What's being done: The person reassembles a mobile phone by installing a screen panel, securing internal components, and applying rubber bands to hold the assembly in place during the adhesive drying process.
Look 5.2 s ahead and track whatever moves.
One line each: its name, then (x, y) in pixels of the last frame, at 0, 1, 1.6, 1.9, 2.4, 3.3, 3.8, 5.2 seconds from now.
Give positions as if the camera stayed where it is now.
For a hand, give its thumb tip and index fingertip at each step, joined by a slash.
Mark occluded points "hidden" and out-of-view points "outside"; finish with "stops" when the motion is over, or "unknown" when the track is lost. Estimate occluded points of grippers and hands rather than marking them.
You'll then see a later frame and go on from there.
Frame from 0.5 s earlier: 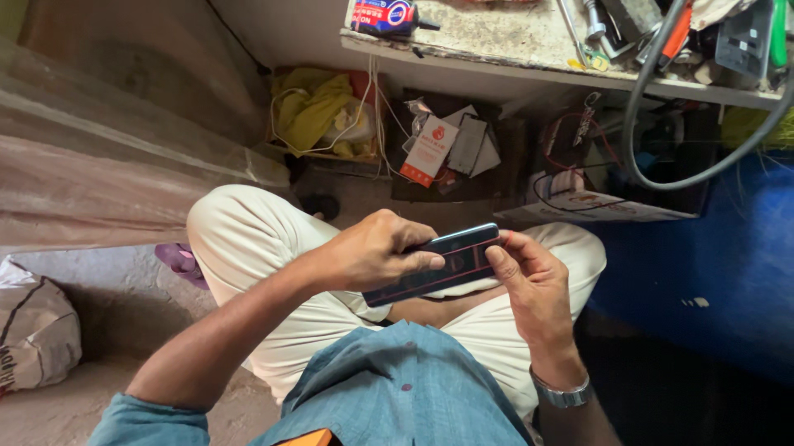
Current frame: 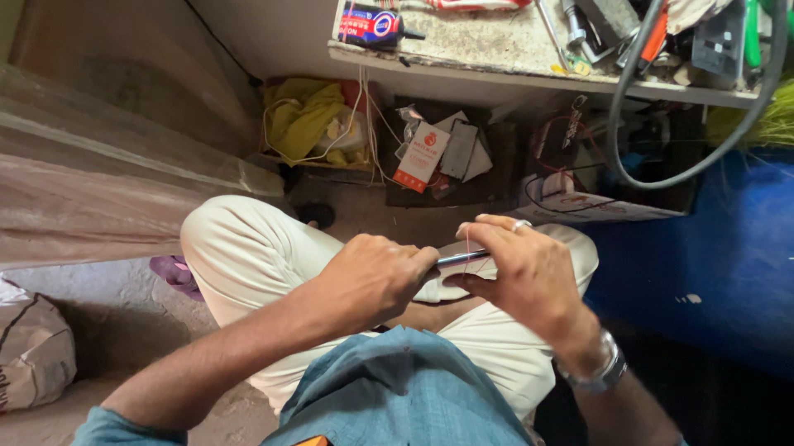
dark smartphone with lengthwise pink bands: (434, 264) (440, 249) (419, 230) (440, 246) (426, 254) (452, 236) (431, 219) (454, 202)
pink rubber band: (468, 253) (460, 224) (473, 247) (468, 252) (458, 261) (443, 226) (435, 209) (454, 201)
left hand: (415, 278)/(422, 264) (452, 259)/(451, 261) (420, 246)/(432, 243) (428, 259)/(440, 231) (427, 258)/(439, 254) (434, 251)/(452, 216) (441, 209)/(441, 190) (449, 207)/(419, 199)
right hand: (457, 282)/(468, 234) (463, 264)/(451, 262) (567, 233)/(563, 262) (456, 305)/(443, 291) (527, 274)/(527, 286) (438, 268)/(439, 237) (464, 232)/(470, 221) (486, 206)/(492, 199)

